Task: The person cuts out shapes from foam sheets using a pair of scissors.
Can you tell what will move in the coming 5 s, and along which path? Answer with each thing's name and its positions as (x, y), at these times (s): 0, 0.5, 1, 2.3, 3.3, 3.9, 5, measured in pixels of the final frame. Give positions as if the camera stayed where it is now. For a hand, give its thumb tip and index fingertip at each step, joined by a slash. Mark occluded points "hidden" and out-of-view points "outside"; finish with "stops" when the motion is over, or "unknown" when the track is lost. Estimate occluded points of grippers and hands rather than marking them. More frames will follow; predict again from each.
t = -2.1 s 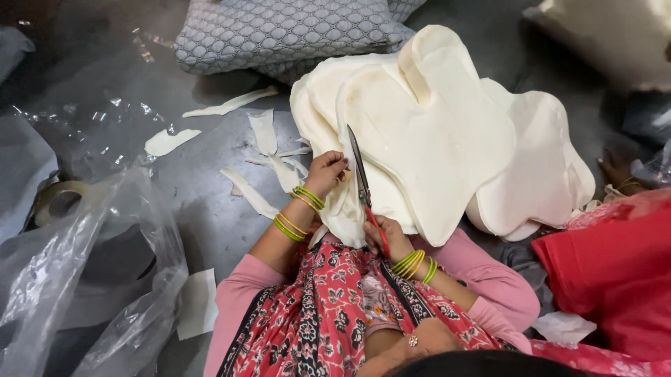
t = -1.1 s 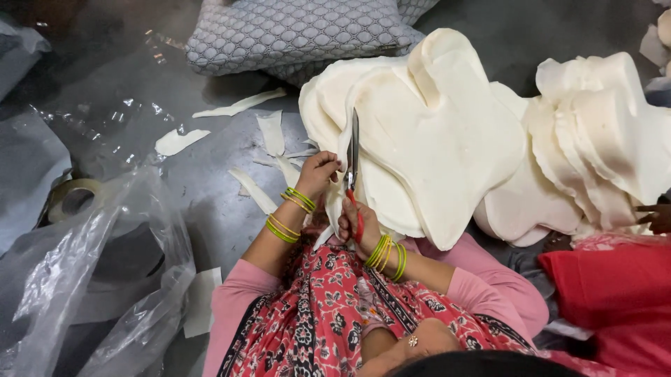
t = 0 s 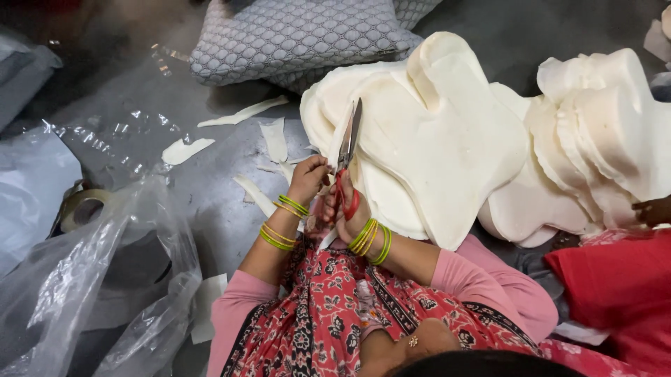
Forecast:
red-handled scissors: (344, 168) (424, 202) (482, 234) (425, 245) (390, 222) (386, 213) (370, 200)
cream foam seat cushion: (446, 134) (439, 131) (434, 130) (406, 108) (411, 107) (419, 106) (413, 107)
left hand: (329, 167)/(331, 168) (327, 115)/(312, 95) (385, 93)/(384, 91) (366, 181)/(364, 184) (370, 186)/(368, 188) (369, 186)/(366, 188) (360, 163)/(357, 166)
right hand: (350, 172)/(333, 191) (436, 227)/(423, 238) (472, 266)/(460, 267) (441, 282)/(439, 276) (402, 253)/(399, 257) (398, 239)/(390, 251) (379, 226)/(369, 239)

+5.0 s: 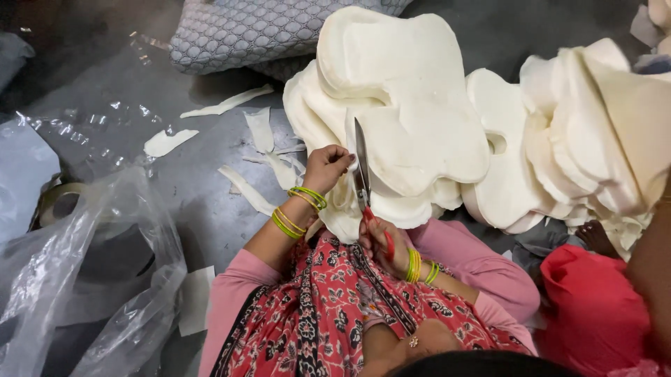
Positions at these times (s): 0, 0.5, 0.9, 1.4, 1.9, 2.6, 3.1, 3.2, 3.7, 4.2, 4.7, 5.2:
red-handled scissors: (364, 195) (358, 191) (358, 181) (351, 181) (349, 168) (351, 162) (421, 177) (436, 176) (461, 215) (462, 202) (458, 188) (462, 192)
cream foam seat cushion: (407, 99) (408, 96) (412, 97) (413, 101) (410, 102) (415, 102) (411, 98) (411, 98) (387, 89) (389, 77) (380, 72) (382, 71)
left hand: (352, 157)/(350, 160) (350, 157)/(348, 160) (351, 162)/(348, 165) (343, 165)/(341, 167) (336, 168)/(332, 169) (336, 168)/(334, 169) (183, 152)/(160, 131) (242, 139)/(215, 119) (411, 167)/(398, 122) (413, 186)/(410, 147) (411, 197)/(414, 160) (410, 197)/(414, 161)
right hand: (373, 221)/(363, 234) (361, 216)/(354, 231) (367, 201)/(351, 216) (360, 194)/(343, 213) (366, 176)/(340, 196) (364, 167)/(341, 192) (426, 206)/(412, 216) (438, 202)/(424, 212) (439, 255)/(451, 250) (449, 239)/(477, 230) (449, 227)/(476, 210) (455, 233)/(485, 220)

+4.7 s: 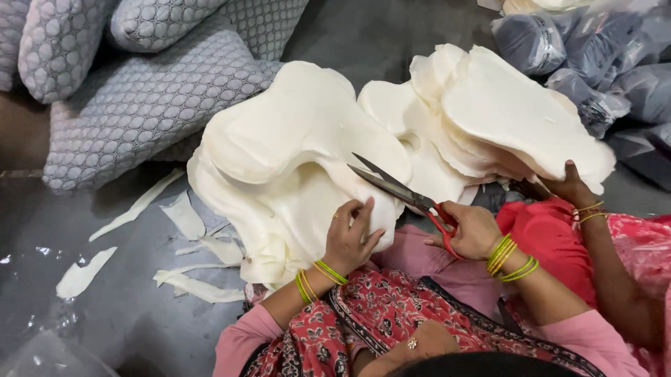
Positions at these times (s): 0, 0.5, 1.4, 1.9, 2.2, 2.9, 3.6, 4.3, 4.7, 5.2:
red-handled scissors: (419, 202) (424, 204) (436, 181) (423, 182) (429, 189) (422, 185) (406, 206) (395, 207) (403, 205) (394, 203)
cream foam seat cushion: (304, 131) (306, 129) (313, 132) (328, 145) (349, 120) (129, 178) (178, 105) (379, 52) (390, 68) (407, 93)
left hand: (382, 231)/(370, 197) (380, 230)/(370, 199) (363, 219)/(337, 187) (342, 182)/(324, 165) (308, 123)/(309, 113) (139, 251)/(122, 238) (170, 147)/(165, 133) (297, 64)/(305, 50) unknown
right hand: (426, 243)/(443, 216) (435, 247)/(455, 222) (428, 214)/(437, 214) (413, 197)/(415, 201) (421, 202)/(422, 209) (410, 200)/(413, 204) (397, 227)/(398, 231) (385, 230)/(391, 237) (390, 229)/(396, 237) (391, 228)/(397, 230)

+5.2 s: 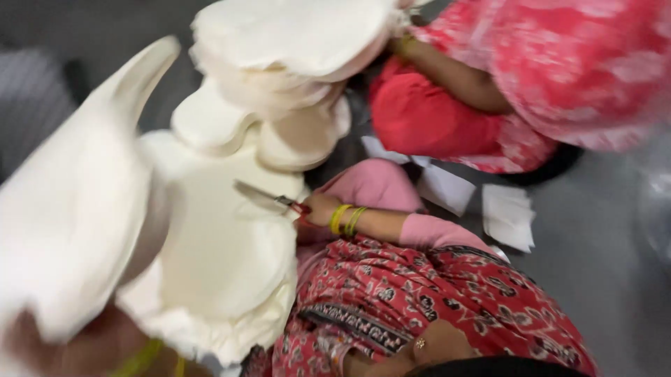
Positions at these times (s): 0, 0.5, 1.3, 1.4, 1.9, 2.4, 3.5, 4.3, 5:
red-handled scissors: (279, 200) (282, 203) (300, 168) (301, 164) (300, 162) (297, 166) (250, 205) hidden hidden
cream foam seat cushion: (79, 215) (102, 149) (124, 89) stops
cream foam seat cushion: (220, 230) (220, 230) (220, 230) (220, 230) (172, 240) (213, 242) (191, 239) (182, 219) (174, 200)
right hand: (296, 222)/(305, 215) (294, 224)/(306, 218) (303, 195)/(309, 196) (304, 195)/(310, 194) (298, 191)/(307, 189) (301, 194)/(310, 195) (268, 240)/(272, 211) unknown

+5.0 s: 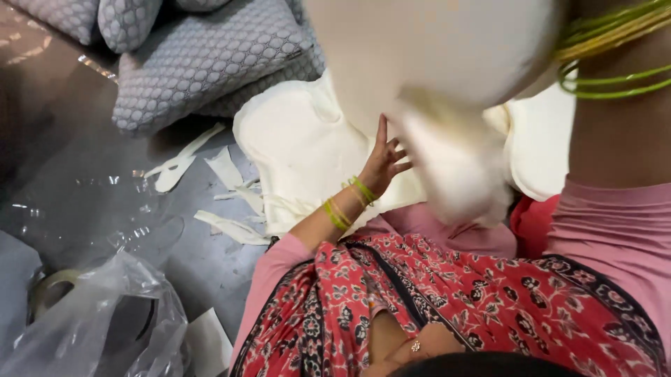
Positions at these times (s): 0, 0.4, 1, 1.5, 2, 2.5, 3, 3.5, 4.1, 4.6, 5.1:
red-handled scissors: hidden (381, 19) (451, 186) (427, 217) (440, 221) (426, 230) (410, 212) (399, 211) (395, 210) (401, 207) (388, 192)
cream foam seat cushion: (430, 68) (319, 49) (330, 91) (335, 98) (338, 95) (324, 99) (329, 99) (327, 101) (324, 102) (326, 100) (332, 97)
left hand: (388, 146)/(384, 119) (358, 118)/(384, 118) (350, 170)/(353, 162) (382, 166)/(380, 169) (374, 132)/(376, 131) (371, 176)/(373, 176) (374, 175)/(377, 178) stops

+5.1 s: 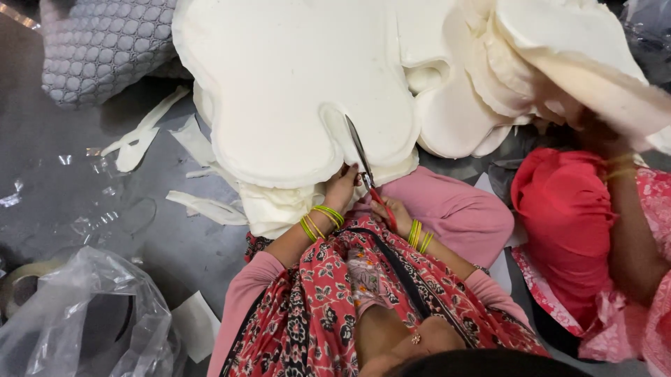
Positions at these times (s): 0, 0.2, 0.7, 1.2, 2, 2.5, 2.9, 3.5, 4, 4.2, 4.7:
red-handled scissors: (368, 180) (368, 180) (377, 185) (384, 180) (382, 165) (386, 165) (381, 158) (397, 173) (369, 190) (363, 186) (360, 185)
cream foam seat cushion: (299, 76) (300, 76) (301, 76) (296, 77) (295, 78) (294, 77) (295, 78) (299, 76) (298, 72) (301, 71) (311, 69)
left hand: (355, 165)/(359, 167) (357, 165)/(360, 166) (359, 158)/(351, 156) (338, 150)/(340, 151) (342, 153)/(354, 155) (343, 152)/(355, 155) (343, 154)/(355, 156) (351, 185)/(353, 178) (309, 171)/(316, 154) stops
right hand: (372, 202)/(368, 206) (370, 202)/(365, 201) (380, 211)/(383, 215) (396, 203)/(400, 210) (389, 186)/(398, 195) (394, 186)/(403, 195) (389, 179)/(398, 186) (407, 199)/(413, 206) (380, 220)/(381, 223) (368, 216)/(363, 209) (363, 216)/(360, 207)

